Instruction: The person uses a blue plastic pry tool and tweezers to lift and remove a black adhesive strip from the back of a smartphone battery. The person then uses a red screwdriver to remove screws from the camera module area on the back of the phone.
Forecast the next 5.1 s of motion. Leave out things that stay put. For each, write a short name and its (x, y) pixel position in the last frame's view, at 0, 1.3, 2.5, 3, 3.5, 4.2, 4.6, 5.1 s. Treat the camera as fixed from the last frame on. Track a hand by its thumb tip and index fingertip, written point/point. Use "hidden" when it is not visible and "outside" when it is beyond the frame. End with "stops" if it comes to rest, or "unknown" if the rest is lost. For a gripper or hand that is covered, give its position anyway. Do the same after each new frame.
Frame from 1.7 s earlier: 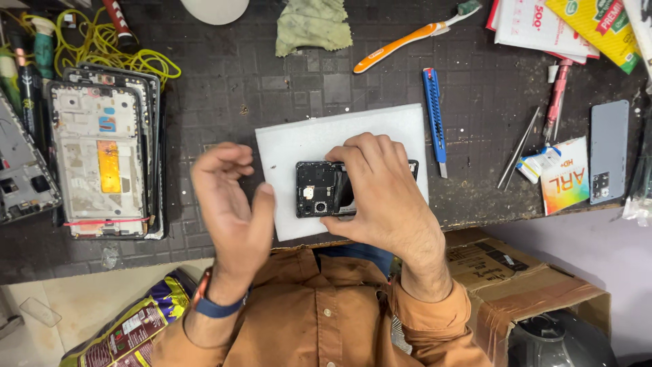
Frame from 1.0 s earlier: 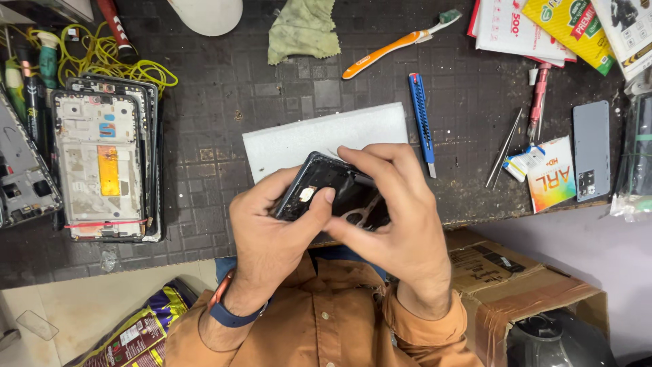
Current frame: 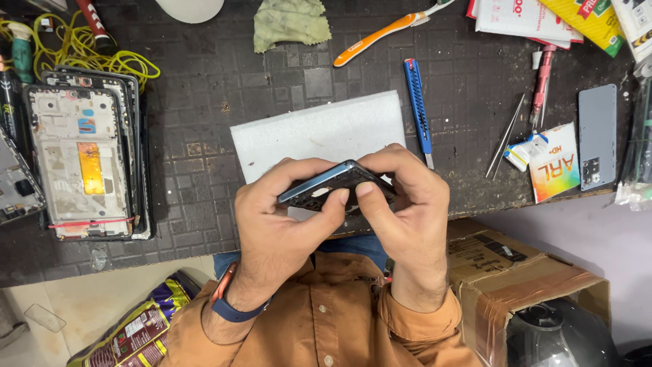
opened black smartphone: (336, 191) (334, 202) (327, 199) (325, 199) (327, 192) (347, 165) (372, 196) (360, 229)
left hand: (341, 194)/(332, 168) (354, 196)/(342, 181) (352, 183)/(339, 166) (356, 185)/(345, 166) (357, 185)/(342, 156) (347, 171)/(341, 148) (339, 217)/(334, 190) (329, 232)/(321, 208)
right hand: (359, 184)/(359, 169) (368, 185)/(362, 174) (358, 179)/(354, 170) (359, 180)/(354, 173) (364, 169)/(359, 160) (360, 158)/(369, 141) (408, 169)/(398, 169) (396, 197)/(398, 206)

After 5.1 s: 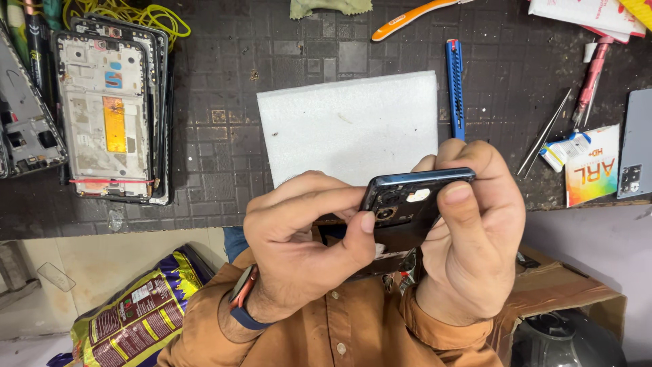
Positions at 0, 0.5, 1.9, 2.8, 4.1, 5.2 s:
opened black smartphone: (405, 216) (405, 237) (397, 261) (403, 263) (395, 261) (390, 271)
left hand: (369, 216)/(363, 189) (378, 228)/(377, 208) (393, 249)/(394, 205) (378, 225)/(394, 190) (371, 242)/(375, 225) (359, 229)/(375, 209)
right hand: (454, 184)/(450, 195) (431, 208)/(431, 198) (418, 226)/(432, 197) (410, 227)/(415, 172) (394, 238)/(407, 206) (392, 255)/(405, 219)

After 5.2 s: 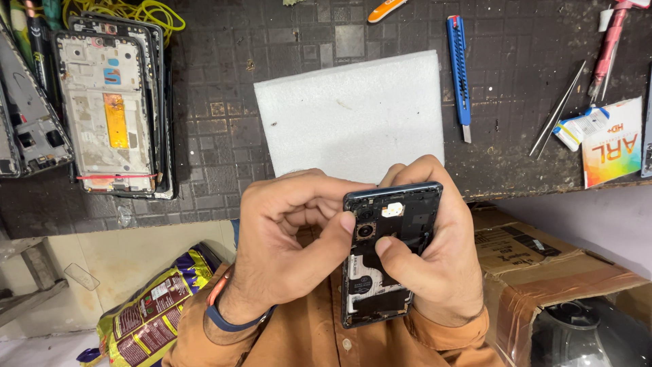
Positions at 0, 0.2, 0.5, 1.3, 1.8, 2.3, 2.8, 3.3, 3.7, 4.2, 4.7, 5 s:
opened black smartphone: (385, 255) (385, 256) (387, 258) (387, 259) (383, 266) (385, 265) (383, 254) (379, 162) (364, 128) (365, 120) (363, 116) (359, 114)
left hand: (352, 214)/(366, 193) (354, 216)/(366, 194) (354, 216)/(367, 190) (374, 234)/(384, 185) (403, 239)/(398, 210) (405, 238)/(397, 208) (393, 214)/(387, 183) (364, 193)/(342, 147) (348, 150)/(336, 105) (345, 134)/(336, 92) (338, 130)/(333, 90) (330, 132)/(327, 91)
right hand: (387, 240)/(399, 203) (387, 239)/(397, 203) (387, 241)/(398, 205) (418, 252)/(383, 212) (417, 270)/(388, 223) (423, 270)/(390, 227) (412, 242)/(385, 208) (428, 166)/(455, 119) (400, 151)/(435, 118) (394, 145)/(438, 115) (386, 149)/(433, 114) (385, 149)/(429, 110)

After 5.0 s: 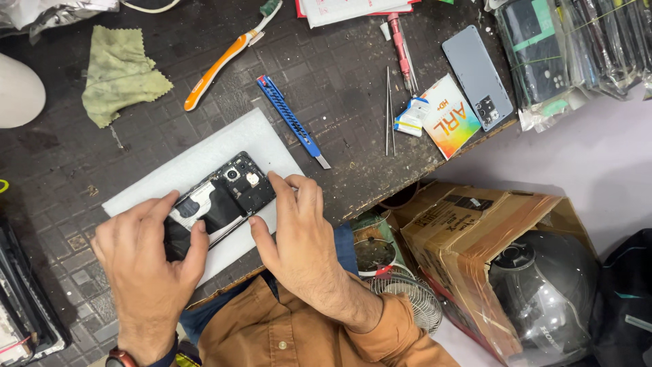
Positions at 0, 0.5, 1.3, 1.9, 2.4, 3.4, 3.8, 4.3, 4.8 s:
red precision screwdriver: (401, 55) (401, 55) (404, 29) (383, 34) (388, 31) (313, 170) (312, 174) (312, 176) (305, 190)
left hand: (199, 230)/(173, 200) (199, 225)/(178, 202) (197, 228)/(176, 205) (199, 228)/(178, 206) (199, 228)/(178, 206) (253, 227)/(258, 203) (246, 224)/(256, 205) stops
right hand: (255, 221)/(276, 172) (287, 198)/(300, 160) (409, 36)/(415, 38) (391, 28)/(393, 22) (396, 26)/(398, 22) (304, 178)/(336, 131) (303, 180)/(334, 134) (302, 183)/(335, 138) (295, 193)/(328, 158)

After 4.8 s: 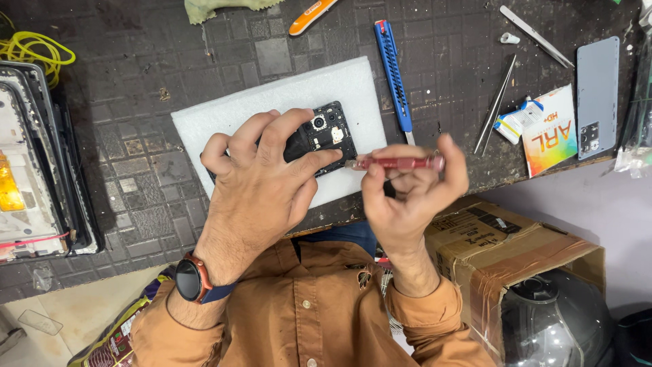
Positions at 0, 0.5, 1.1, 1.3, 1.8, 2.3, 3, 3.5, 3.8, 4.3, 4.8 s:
red precision screwdriver: (397, 163) (363, 180) (364, 176) (364, 176) (363, 174) (375, 172) (357, 190) (551, 50) (510, 18) (476, 80) (529, 143)
right hand: (375, 161)/(443, 136) (357, 177)/(376, 166) (357, 182)/(394, 183) (360, 183)/(399, 179) (364, 187)/(395, 171) (366, 183)/(409, 173) (341, 177)/(351, 165) (525, 38)/(621, 22) (511, 36)/(505, 6) (474, 98)/(462, 64) (507, 146)/(514, 128)

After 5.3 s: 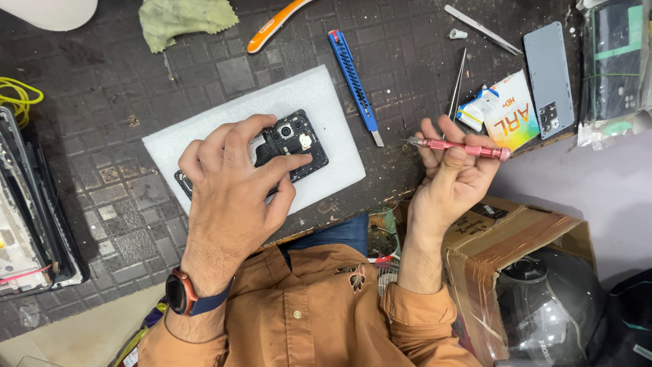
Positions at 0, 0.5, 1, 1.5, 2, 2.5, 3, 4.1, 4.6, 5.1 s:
red precision screwdriver: (458, 148) (459, 148) (482, 70) (473, 46) (478, 43) (385, 86) (347, 84) (345, 90) (301, 124) (306, 111)
right hand: (461, 145)/(471, 136) (445, 141)/(478, 135) (473, 62)/(499, 72) (467, 42)/(480, 49) (470, 36)/(494, 40) (363, 87)/(425, 44) (328, 92)/(377, 47) (325, 95)/(378, 54) (301, 123)/(296, 109) (303, 117)/(320, 87)

